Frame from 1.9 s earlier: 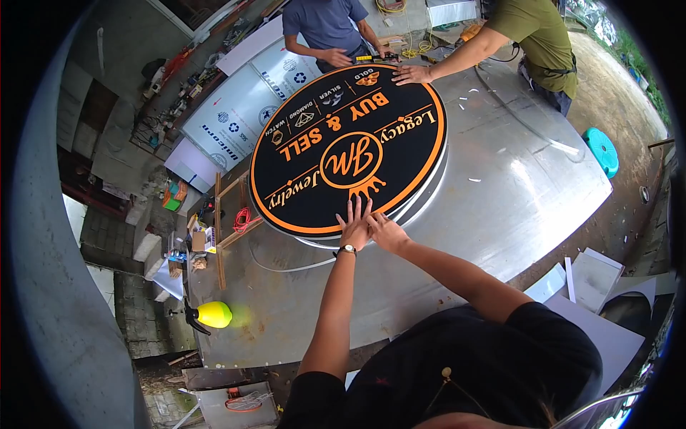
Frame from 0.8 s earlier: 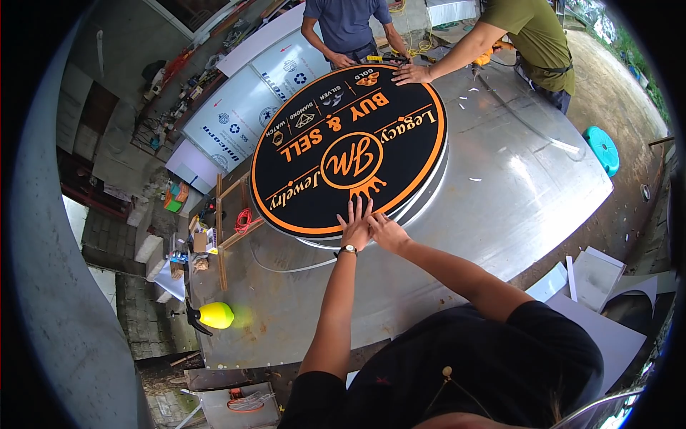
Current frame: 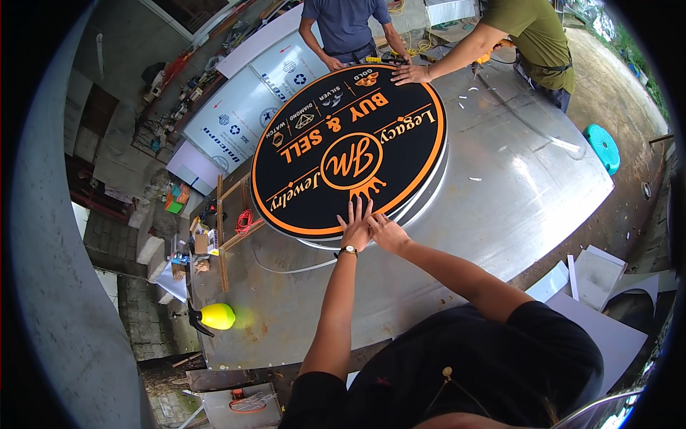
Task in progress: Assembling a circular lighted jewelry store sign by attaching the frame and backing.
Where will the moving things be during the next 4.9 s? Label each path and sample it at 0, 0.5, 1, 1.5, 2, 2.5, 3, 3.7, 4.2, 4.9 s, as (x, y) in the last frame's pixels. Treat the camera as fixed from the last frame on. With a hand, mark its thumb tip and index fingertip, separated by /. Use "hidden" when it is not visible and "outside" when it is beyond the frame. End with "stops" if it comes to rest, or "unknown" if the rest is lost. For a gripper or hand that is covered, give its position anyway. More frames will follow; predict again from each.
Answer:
round black and orange jewelry sign: (348, 150) (350, 149) (347, 150) (346, 148) (334, 157) (329, 162) (327, 164) (332, 160) stops
right hand: (379, 236)/(377, 229) (379, 235)/(377, 228) (380, 237)/(378, 228) (382, 237)/(379, 228) (389, 236)/(388, 230) (395, 238)/(390, 228) (395, 239)/(389, 229) (394, 239)/(391, 229) stops

